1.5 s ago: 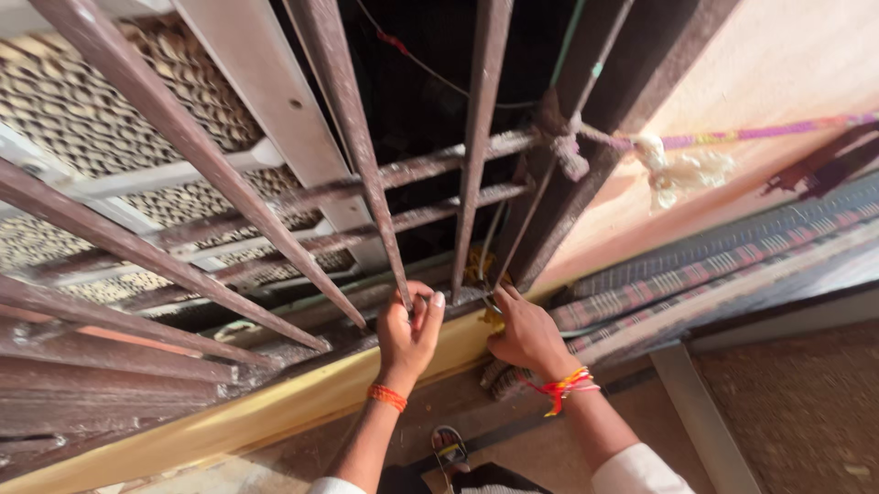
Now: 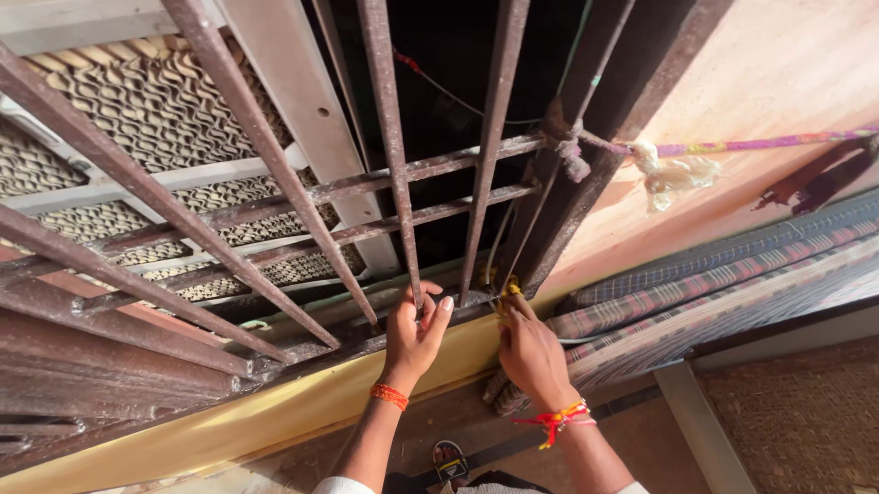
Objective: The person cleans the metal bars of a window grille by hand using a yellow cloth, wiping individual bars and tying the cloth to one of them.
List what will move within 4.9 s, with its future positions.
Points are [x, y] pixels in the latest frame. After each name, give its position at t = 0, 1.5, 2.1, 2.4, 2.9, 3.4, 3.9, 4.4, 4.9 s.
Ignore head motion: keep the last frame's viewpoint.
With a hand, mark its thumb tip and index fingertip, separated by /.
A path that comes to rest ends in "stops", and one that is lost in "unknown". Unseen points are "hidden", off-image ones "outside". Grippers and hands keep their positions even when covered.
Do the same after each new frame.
yellow cloth: [508, 299] [514, 314] [506, 293] [499, 306] [511, 307] [513, 326] [496, 312] [425, 330] [438, 326]
left hand: [449, 300]/[439, 294] [446, 298]/[435, 294] [446, 298]/[435, 296] [444, 297]/[435, 296] [450, 299]/[442, 301] [453, 300]/[444, 300] [477, 302]/[465, 292] [396, 394]/[388, 383] [358, 427]/[356, 417]
right hand: [504, 327]/[505, 307] [527, 327]/[520, 306] [507, 304]/[503, 294] [508, 294]/[506, 297] [509, 294]/[512, 300] [527, 331]/[535, 337] [490, 341]/[491, 332] [412, 379]/[406, 350] [409, 372]/[420, 347]

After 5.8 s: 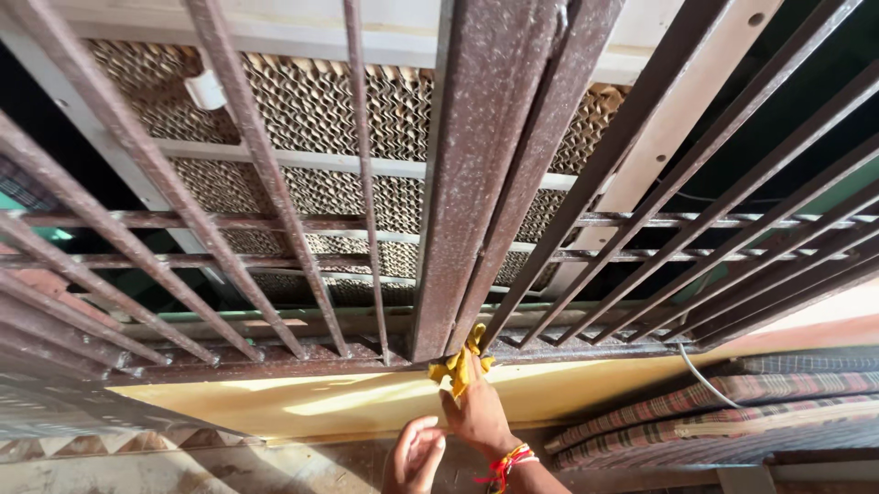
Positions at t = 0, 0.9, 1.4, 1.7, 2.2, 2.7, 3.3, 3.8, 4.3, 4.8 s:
yellow cloth: [461, 365] [440, 381] [477, 231] [464, 153] [477, 255] [452, 252] [445, 271] [430, 308] [435, 332] [434, 342]
left hand: [441, 442]/[435, 421] [397, 378]/[386, 371] [450, 266]/[449, 235] [448, 191]/[449, 152] [445, 269]/[454, 255] [437, 280]/[458, 252] [428, 286]/[435, 269] [419, 318]/[419, 307] [424, 341]/[424, 333] [425, 355]/[425, 343]
right hand: [445, 391]/[464, 343] [504, 370]/[509, 363] [469, 256]/[467, 231] [508, 195]/[524, 190] [476, 272]/[479, 264] [481, 278]/[463, 254] [478, 291]/[463, 270] [461, 328]/[443, 309] [459, 343]/[446, 323] [456, 349]/[449, 339]

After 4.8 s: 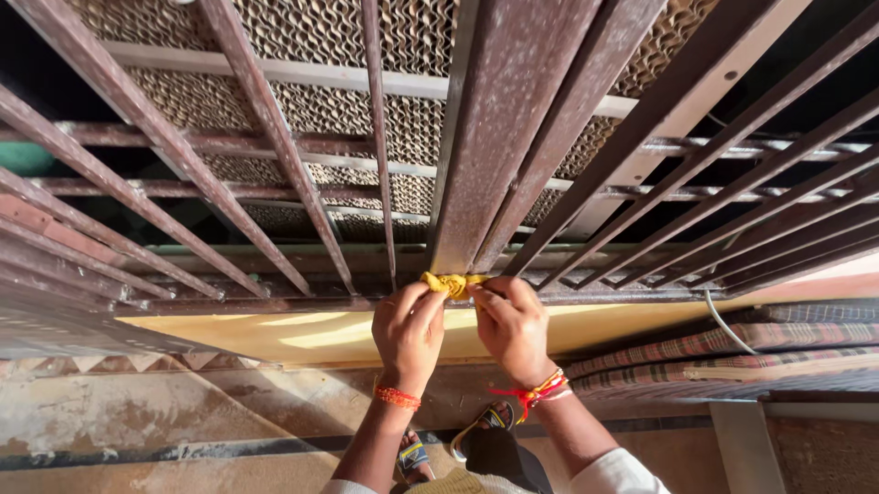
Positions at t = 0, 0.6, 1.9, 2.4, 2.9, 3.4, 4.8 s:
yellow cloth: [453, 284] [449, 310] [405, 303] [410, 285] [394, 305] [402, 292] [362, 299]
left hand: [443, 297]/[444, 285] [436, 315]/[439, 311] [397, 312]/[392, 309] [401, 313]/[396, 311] [396, 340]/[392, 342] [386, 330]/[394, 325] [351, 338]/[357, 297]
right hand: [476, 292]/[470, 282] [470, 318]/[464, 310] [415, 354]/[408, 306] [394, 352]/[404, 293] [378, 355]/[393, 288] [378, 334]/[406, 281] [375, 353]/[387, 332]

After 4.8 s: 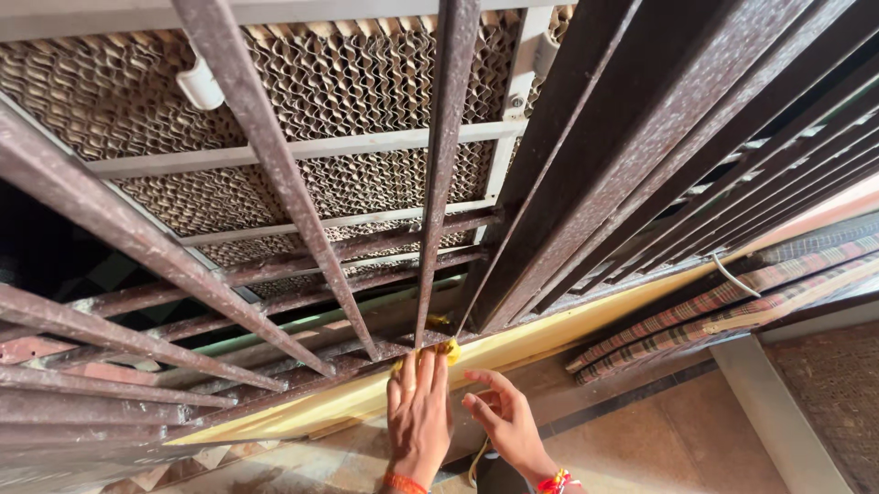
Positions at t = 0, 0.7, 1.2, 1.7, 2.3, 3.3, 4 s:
yellow cloth: [439, 351] [444, 330] [447, 329] [442, 334] [438, 337] [438, 330] [337, 353]
left hand: [439, 393]/[438, 351] [449, 406]/[438, 342] [449, 411]/[442, 342] [442, 416]/[437, 335] [440, 418]/[434, 347] [444, 412]/[436, 343] [339, 418]/[332, 369]
right hand: [466, 401]/[466, 376] [466, 391]/[465, 370] [459, 390]/[465, 333] [454, 379]/[466, 333] [452, 380]/[467, 331] [463, 358]/[477, 313] [486, 298]/[482, 302]

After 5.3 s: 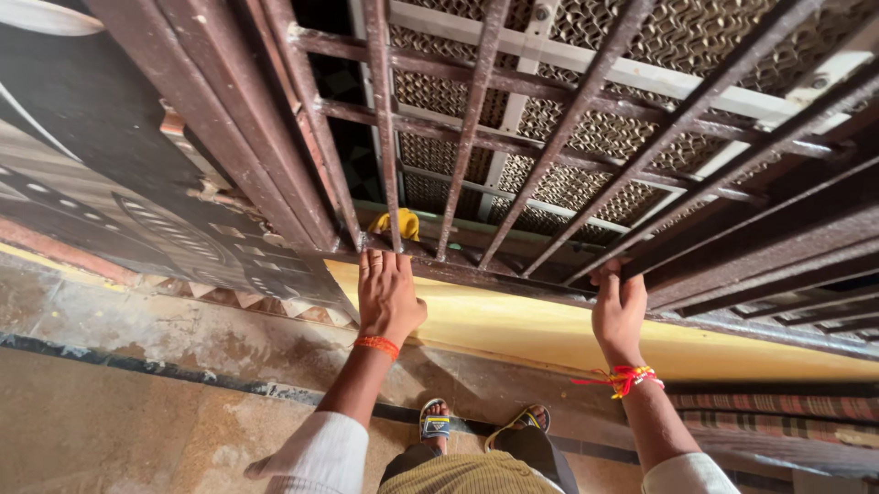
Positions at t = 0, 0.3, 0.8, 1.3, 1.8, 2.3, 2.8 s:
yellow cloth: [396, 228] [495, 255] [553, 274] [545, 335] [553, 317] [543, 305] [561, 296]
left hand: [413, 298]/[396, 251] [491, 325]/[487, 271] [537, 303]/[550, 297] [531, 336]/[532, 321] [544, 323]/[545, 317] [537, 308]/[546, 303] [566, 321]/[546, 296]
right hand: [613, 264]/[604, 267] [607, 261]/[599, 264] [595, 300]/[602, 278] [568, 341]/[569, 323] [587, 341]/[595, 323] [568, 334]/[580, 306] [572, 326]/[574, 307]

